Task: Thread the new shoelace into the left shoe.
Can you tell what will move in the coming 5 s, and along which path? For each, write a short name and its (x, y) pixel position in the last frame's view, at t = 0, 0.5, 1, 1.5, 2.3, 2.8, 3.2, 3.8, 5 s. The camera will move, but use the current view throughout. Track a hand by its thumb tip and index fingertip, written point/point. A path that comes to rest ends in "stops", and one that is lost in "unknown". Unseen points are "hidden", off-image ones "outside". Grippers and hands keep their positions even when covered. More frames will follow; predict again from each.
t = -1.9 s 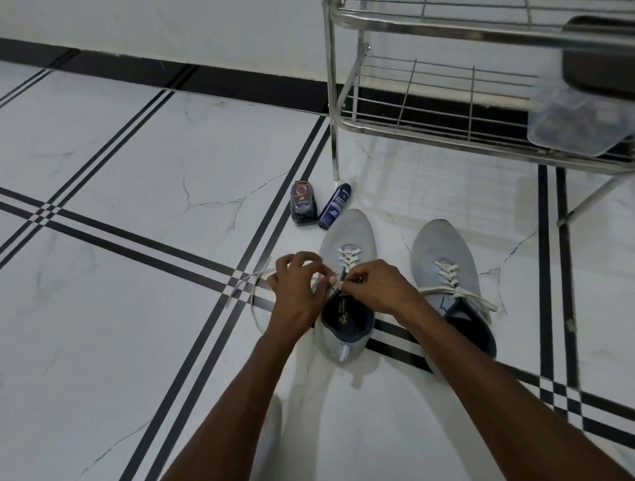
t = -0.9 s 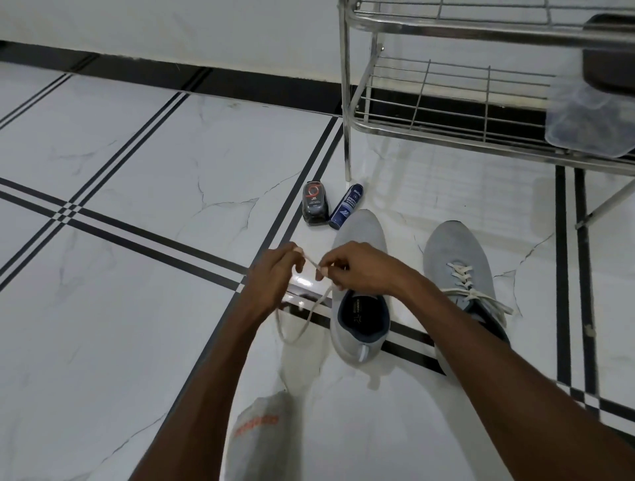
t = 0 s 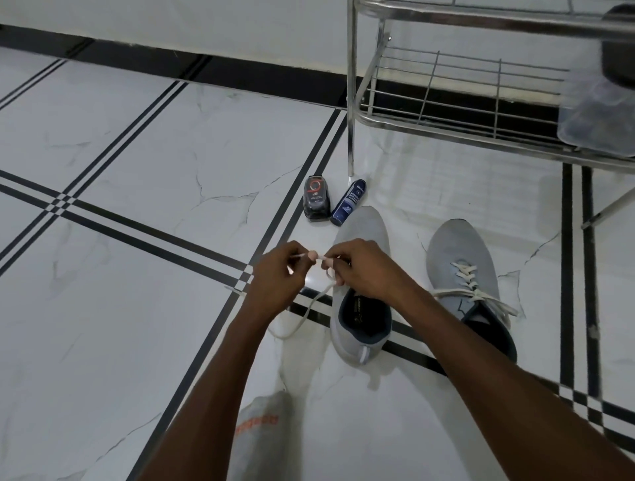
grey sneaker: (360, 290) (360, 290) (366, 282) (366, 281) (363, 279) (365, 279) (365, 276) (363, 276) (361, 279)
white shoelace: (325, 274) (359, 260) stops
left hand: (316, 251)/(312, 263) (339, 249)/(339, 252) (368, 284)/(369, 278) (372, 281)/(370, 279) (372, 276)/(363, 276) (376, 272)/(367, 280) (376, 278)/(372, 293) (375, 274)/(373, 285) (350, 260)/(349, 271)
right hand: (330, 258)/(325, 268) (374, 271)/(379, 265) (388, 281)/(382, 278) (380, 280)/(379, 278) (372, 281)/(372, 278) (378, 273)/(377, 281) (400, 266)/(399, 241) (381, 272)/(378, 269) (372, 269)/(376, 276)

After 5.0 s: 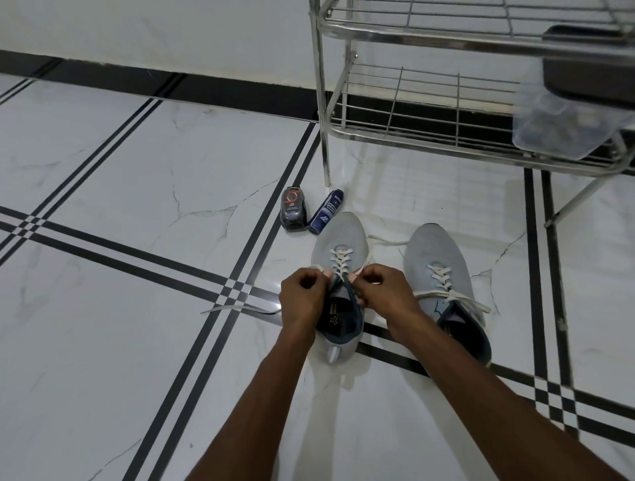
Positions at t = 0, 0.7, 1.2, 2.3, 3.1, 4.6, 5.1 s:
left hand: (328, 269)/(328, 279) (322, 229)/(328, 237) (323, 220)/(339, 242) (327, 243)/(334, 256) (295, 263)/(312, 279) (311, 263)/(317, 266) (327, 147)/(345, 155)
right hand: (350, 275)/(354, 283) (357, 237)/(358, 240) (325, 247)/(327, 265) (336, 250)/(340, 247) (362, 261)/(355, 274) (366, 266)/(360, 274) (374, 144)/(355, 155)

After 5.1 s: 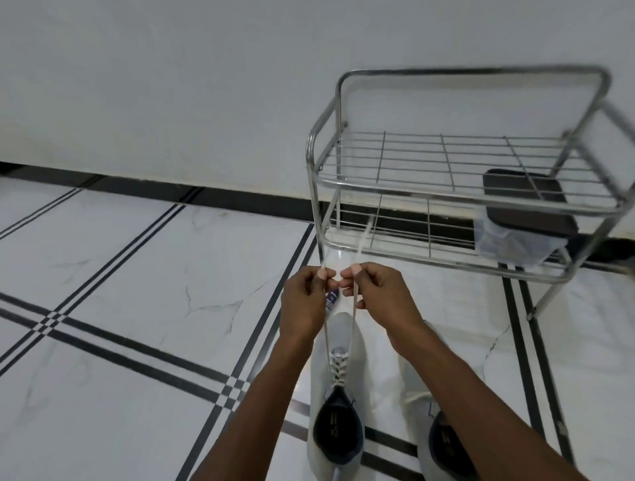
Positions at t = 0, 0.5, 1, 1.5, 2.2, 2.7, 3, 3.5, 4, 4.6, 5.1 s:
grey sneaker: (338, 395) (338, 395) (338, 395) (338, 395) (338, 395) (339, 386) (340, 387) (339, 388) (339, 388) (334, 392) (329, 378)
left hand: (320, 267)/(335, 274) (326, 234)/(329, 232) (326, 230)/(327, 225) (331, 228)/(332, 222) (310, 249)/(313, 247) (329, 359)/(327, 387) (335, 363)/(335, 373) (334, 361)/(332, 372) (316, 367)/(322, 372) (317, 362)/(330, 367) (317, 267)/(330, 272)
right hand: (358, 265)/(343, 273) (342, 233)/(335, 237) (339, 233)/(338, 230) (342, 234)/(338, 233) (352, 261)/(350, 258) (349, 364)/(360, 391) (341, 369)/(348, 374) (343, 371)/(350, 379) (346, 372)/(347, 377) (342, 365)/(343, 373) (347, 278)/(333, 285)

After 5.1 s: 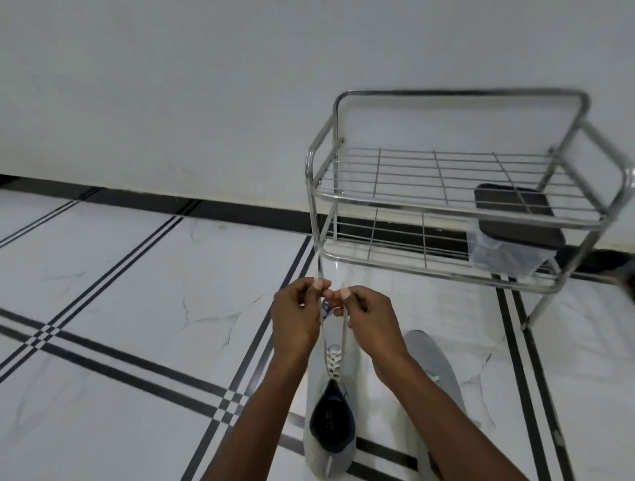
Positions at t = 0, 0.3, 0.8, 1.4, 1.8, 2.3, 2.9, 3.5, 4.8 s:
white shoelace: (334, 362) (335, 349) (333, 347) (334, 356) (336, 364) (333, 368) (336, 362) (338, 364) (334, 380)
left hand: (317, 278)/(329, 283) (319, 233)/(327, 231) (318, 225)/(321, 222) (292, 347)/(284, 328) (323, 372)/(323, 374) (307, 341)/(323, 354) (323, 360)/(334, 348) (332, 362)/(318, 346) (296, 383)/(300, 386)
right hand: (346, 288)/(332, 296) (339, 236)/(327, 240) (331, 228)/(320, 229) (364, 357)/(379, 340) (349, 381)/(352, 388) (353, 330)/(341, 349) (342, 354)/(346, 348) (338, 352)/(335, 352) (383, 377)/(389, 385)

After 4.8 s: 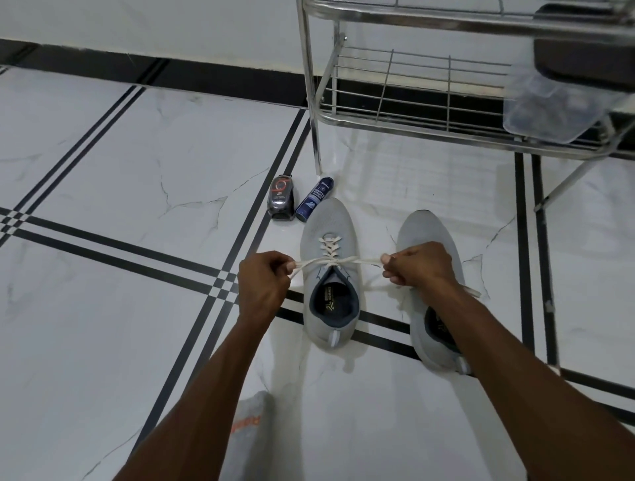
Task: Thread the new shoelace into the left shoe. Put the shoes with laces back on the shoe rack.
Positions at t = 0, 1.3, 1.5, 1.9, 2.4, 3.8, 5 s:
grey sneaker: (330, 273) (330, 273) (334, 270) (343, 267) (347, 244) outside outside
grey sneaker: (435, 291) (435, 291) (435, 291) (423, 265) (403, 248) outside outside
white shoelace: (330, 259) (328, 262) (330, 261) (340, 258) (347, 242) outside outside
left hand: (291, 263)/(295, 265) (313, 263)/(317, 262) (334, 261)/(321, 253) (337, 287)/(313, 252) (336, 262)/(322, 241) outside (269, 148)/(268, 152)
right hand: (383, 256)/(389, 264) (358, 270)/(354, 271) (396, 264)/(422, 228) (429, 301)/(443, 251) (409, 284)/(425, 260) outside (328, 148)/(330, 151)

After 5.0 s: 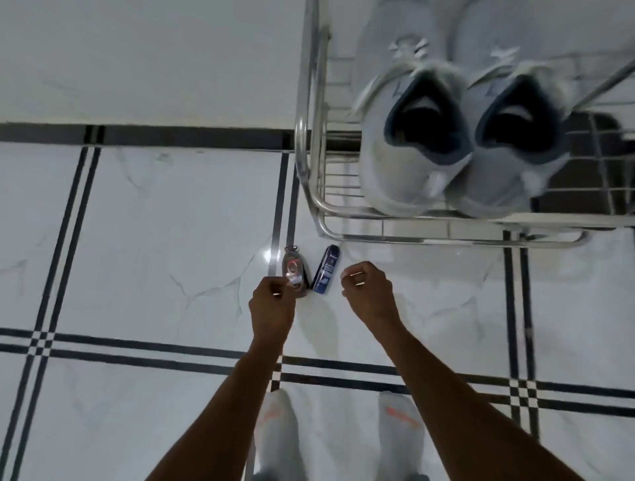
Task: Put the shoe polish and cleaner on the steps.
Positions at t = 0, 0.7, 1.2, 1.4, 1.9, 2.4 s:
black shoe polish case with red label: (295, 272) (261, 273) outside hidden hidden hidden
blue spray bottle: (325, 269) (308, 283) outside hidden hidden hidden
left hand: (290, 285)/(288, 283) (275, 268)/(251, 268) outside unknown
right hand: (345, 277)/(346, 277) (298, 286)/(309, 274) outside unknown

